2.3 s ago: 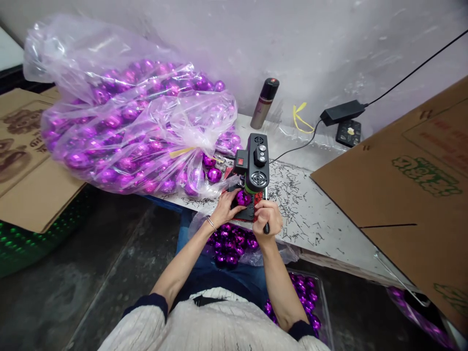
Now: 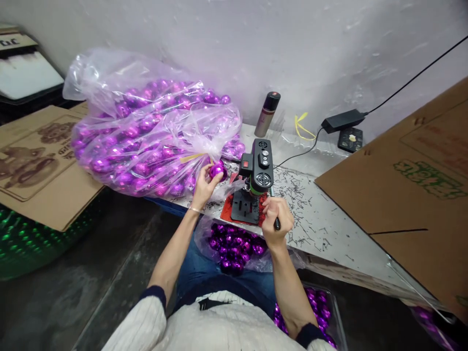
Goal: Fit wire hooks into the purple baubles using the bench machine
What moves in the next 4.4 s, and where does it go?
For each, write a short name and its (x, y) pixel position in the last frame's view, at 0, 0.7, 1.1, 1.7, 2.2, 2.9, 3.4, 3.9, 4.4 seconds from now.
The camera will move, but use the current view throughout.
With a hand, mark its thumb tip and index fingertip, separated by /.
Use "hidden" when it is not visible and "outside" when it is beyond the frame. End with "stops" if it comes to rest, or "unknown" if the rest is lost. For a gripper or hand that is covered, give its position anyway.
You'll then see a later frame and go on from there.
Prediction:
black machine lever handle: (277, 223) (279, 223) (280, 223) (272, 226) (270, 228) (266, 226) (278, 223) stops
shiny purple bauble: (217, 172) (244, 199) (247, 204) (249, 202) (249, 203) (249, 201) (239, 247) hidden hidden
shiny purple bauble: (219, 165) (219, 165) (219, 165) (219, 165) (219, 165) (219, 165) (219, 165) (219, 176) (220, 187)
left hand: (224, 177)/(219, 168) (248, 205)/(239, 194) (249, 213)/(243, 197) (250, 210)/(246, 195) (250, 210)/(245, 196) (251, 210)/(245, 195) (244, 260)/(243, 238) (222, 168)/(227, 165) (221, 189)/(219, 177)
right hand: (273, 205)/(263, 215) (273, 204)/(264, 213) (273, 205)/(263, 212) (268, 211)/(260, 217) (266, 214)/(258, 217) (265, 215)/(257, 219) (273, 206)/(264, 215) stops

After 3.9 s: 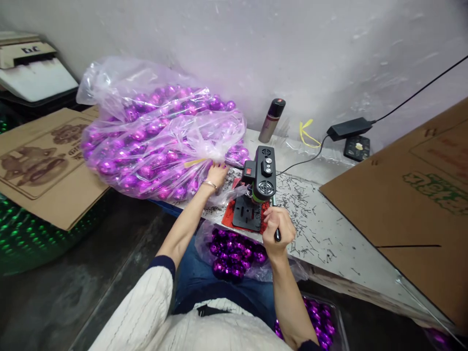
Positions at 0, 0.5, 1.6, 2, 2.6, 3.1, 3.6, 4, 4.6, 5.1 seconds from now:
shiny purple bauble: (223, 181) (223, 193) (249, 207) (251, 208) (251, 208) (251, 207) (248, 236) hidden hidden hidden
shiny purple bauble: hidden hidden hidden hidden hidden hidden hidden hidden (225, 167) (225, 204)
left hand: (225, 173)/(230, 170) (223, 195)/(222, 183) (255, 217)/(249, 198) (255, 217)/(249, 199) (254, 217)/(249, 200) (253, 217)/(248, 200) (251, 249)/(248, 224) (236, 211)/(241, 207) (227, 172)/(223, 161) (218, 196)/(222, 195)
right hand: (273, 216)/(264, 225) (273, 216)/(264, 225) (272, 217)/(263, 223) (272, 218)/(263, 224) (268, 224)/(261, 226) (266, 224)/(259, 227) (277, 213)/(268, 222) (272, 217)/(263, 226) stops

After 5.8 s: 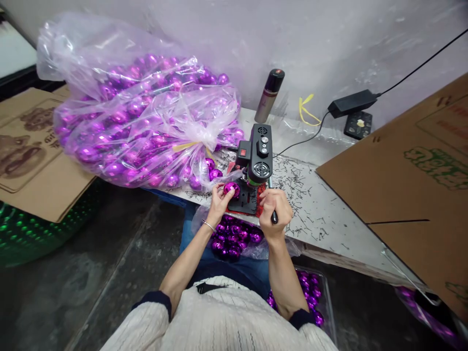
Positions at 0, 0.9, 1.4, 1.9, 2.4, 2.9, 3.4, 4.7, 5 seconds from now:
shiny purple bauble: (231, 191) (245, 192) (246, 193) (246, 193) (244, 194) hidden hidden hidden hidden
shiny purple bauble: (216, 175) (216, 175) (216, 175) (216, 175) (216, 175) (216, 175) (221, 172) (244, 193) (246, 191)
left hand: (233, 190)/(226, 184) (250, 201)/(243, 183) (249, 201)/(243, 184) (249, 201)/(243, 184) (249, 204)/(242, 185) (233, 221)/(236, 210) (223, 178)/(224, 166) (249, 200)/(241, 186) (250, 200)/(243, 184)
right hand: (269, 198)/(259, 207) (267, 199)/(259, 207) (264, 206)/(255, 208) (264, 207)/(255, 209) (274, 194)/(263, 204) (268, 200)/(258, 207) (268, 200)/(257, 208) (272, 194)/(262, 203) (270, 197)/(260, 205)

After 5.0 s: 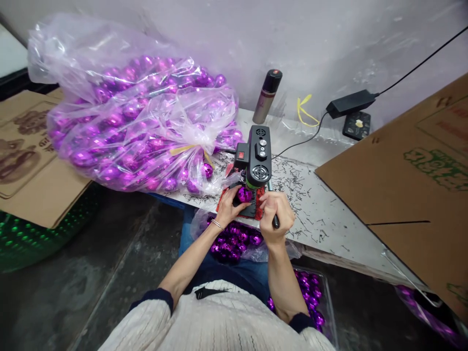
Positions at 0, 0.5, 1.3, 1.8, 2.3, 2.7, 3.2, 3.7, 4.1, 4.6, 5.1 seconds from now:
black machine lever handle: (276, 220) (266, 225) (277, 220) (274, 221) (272, 222) (270, 222) (271, 221) (279, 217) (277, 219) (267, 223) (265, 224)
shiny purple bauble: (245, 194) (245, 195) (244, 224) hidden hidden hidden hidden hidden hidden hidden hidden
shiny purple bauble: (207, 171) (207, 171) (207, 171) (207, 171) (207, 171) (209, 172) (215, 174) (238, 196) (244, 195) stops
left hand: (249, 203)/(242, 186) (248, 204)/(242, 187) (247, 237)/(242, 212) (236, 232)/(236, 222) (234, 232)/(228, 229) (213, 163)/(203, 166) (215, 171)/(216, 164) (242, 199)/(235, 186) (248, 203)/(241, 186) stops
right hand: (269, 202)/(259, 209) (263, 211)/(254, 213) (272, 198)/(261, 210) (270, 203)/(259, 212) (267, 203)/(257, 212) (266, 204)/(257, 213) (268, 203)/(258, 212) (272, 196)/(262, 208) (271, 199)/(261, 208) (263, 209)/(254, 212) (264, 210)/(255, 214)

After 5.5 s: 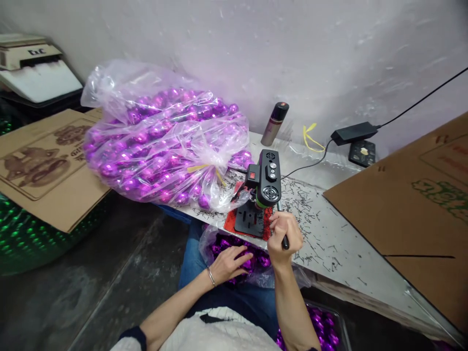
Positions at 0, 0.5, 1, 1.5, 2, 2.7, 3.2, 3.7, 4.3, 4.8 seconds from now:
black machine lever handle: (285, 241) (282, 243) (281, 243) (285, 242) (285, 241) (285, 242) (285, 242) (276, 244) stops
shiny purple bauble: hidden hidden (229, 173) (237, 216) (236, 214) (251, 214) (253, 213) stops
left hand: (247, 271)/(251, 253) (228, 172)/(230, 164) (233, 176)/(231, 166) (237, 216)/(234, 209) (240, 214)/(236, 204) (255, 223)/(250, 205) (257, 222)/(251, 203) stops
right hand: (280, 220)/(270, 230) (277, 223)/(267, 232) (277, 224)/(267, 232) (279, 221)/(269, 229) (278, 220)/(269, 229) (278, 221)/(269, 229) (278, 222)/(270, 230) (271, 228)/(263, 231) stops

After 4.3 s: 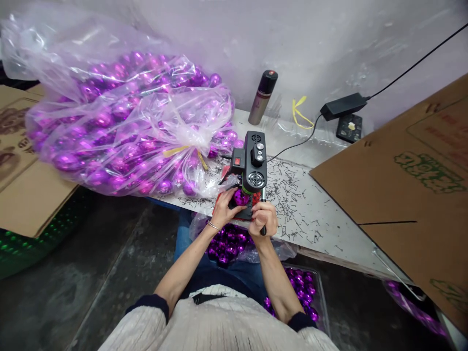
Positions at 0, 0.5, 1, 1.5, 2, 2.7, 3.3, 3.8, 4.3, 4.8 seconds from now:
black machine lever handle: (263, 229) (261, 228) (269, 226) (268, 228) (273, 226) (278, 223) (275, 226) (265, 229) stops
shiny purple bauble: (241, 197) (242, 195) (232, 237) hidden hidden hidden hidden hidden hidden hidden
shiny purple bauble: hidden hidden hidden hidden (218, 185) (241, 197) stops
left hand: (245, 206)/(238, 188) (246, 203)/(239, 186) (238, 253)/(236, 232) (218, 152)/(216, 145) (218, 191)/(215, 178) (243, 206)/(237, 190) stops
right hand: (260, 216)/(251, 218) (261, 214)/(251, 218) (266, 208)/(256, 218) (265, 209)/(255, 218) (269, 206)/(257, 215) (272, 201)/(260, 211) (269, 205)/(257, 214) (259, 214)/(252, 217) stops

